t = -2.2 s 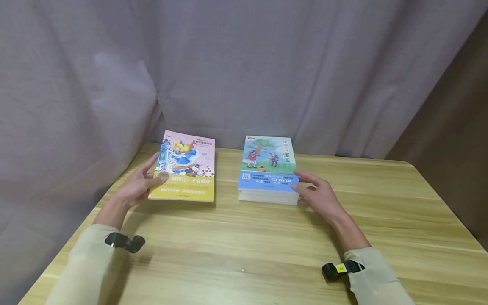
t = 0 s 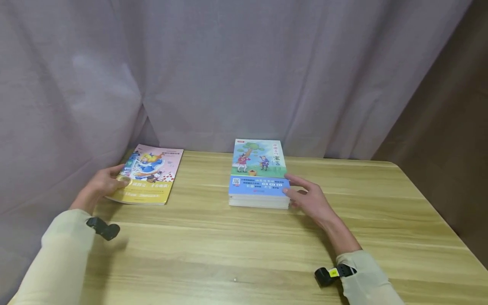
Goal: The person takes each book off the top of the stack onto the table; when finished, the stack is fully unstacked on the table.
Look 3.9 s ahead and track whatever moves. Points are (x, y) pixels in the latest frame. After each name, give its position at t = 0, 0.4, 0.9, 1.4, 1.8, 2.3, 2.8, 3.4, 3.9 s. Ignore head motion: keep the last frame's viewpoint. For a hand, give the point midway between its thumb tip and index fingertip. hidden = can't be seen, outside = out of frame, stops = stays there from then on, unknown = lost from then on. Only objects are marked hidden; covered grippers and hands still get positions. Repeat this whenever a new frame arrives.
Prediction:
green and blue illustrated book: (258, 167) (258, 167) (258, 167) (258, 167) (258, 167) (258, 167) (257, 167) (243, 170) hidden
left hand: (135, 173) (133, 175) (154, 165) (217, 161) (242, 164) (249, 167) (247, 168) (233, 170) unknown

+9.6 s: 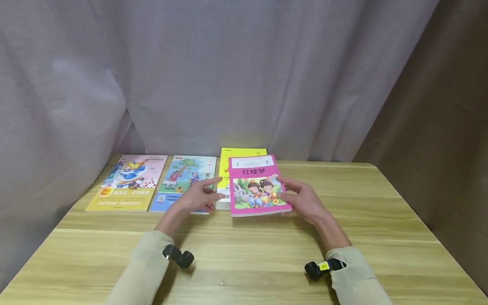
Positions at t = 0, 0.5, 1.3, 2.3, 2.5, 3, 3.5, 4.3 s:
pink book with two cartoon children: (258, 184) (274, 177) (304, 171) (298, 183) (298, 183) (297, 184) (298, 184) (296, 176)
right hand: (285, 185) (302, 176) (332, 171) (324, 183) (324, 184) (324, 185) (324, 185) (292, 178)

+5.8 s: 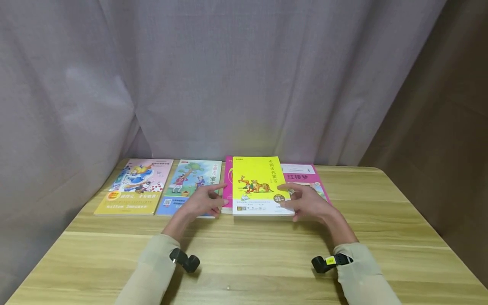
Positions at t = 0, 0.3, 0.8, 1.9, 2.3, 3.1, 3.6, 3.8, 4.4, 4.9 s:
yellow book with tiger: (260, 184) (260, 184) (264, 185) (289, 175) (303, 172) (344, 175) (362, 182) (363, 187) (357, 189) (354, 188)
right hand: (286, 195) (284, 190) (289, 189) (316, 178) (331, 176) (372, 179) (389, 184) (390, 188) (387, 193) (383, 193)

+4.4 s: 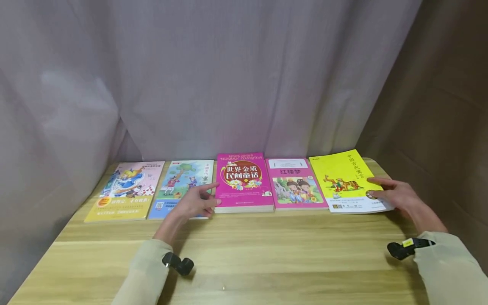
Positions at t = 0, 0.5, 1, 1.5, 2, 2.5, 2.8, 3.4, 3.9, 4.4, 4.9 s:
magenta folk tales book: (242, 180) (242, 180) (242, 180) (242, 180) (242, 179) (241, 180) (241, 180) (230, 185) (229, 187) (227, 190) (217, 191)
left hand: (228, 191) (228, 191) (228, 192) (231, 187) (235, 181) (233, 181) (232, 182) (222, 186) (217, 185) (213, 187) (204, 184)
right hand: (377, 184) (374, 184) (375, 185) (380, 181) (340, 168) (297, 176) (281, 187) (272, 192) stops

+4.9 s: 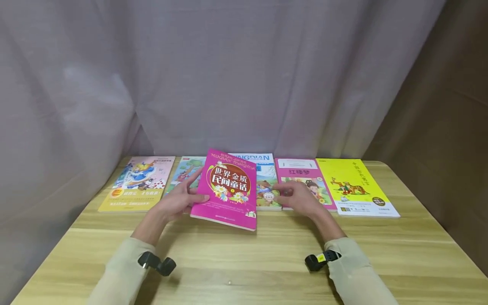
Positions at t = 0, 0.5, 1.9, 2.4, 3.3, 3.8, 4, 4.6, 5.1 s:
magenta folk tales book: (226, 188) (171, 194) hidden (96, 263) (97, 256) stops
left hand: (213, 180) (157, 189) unknown

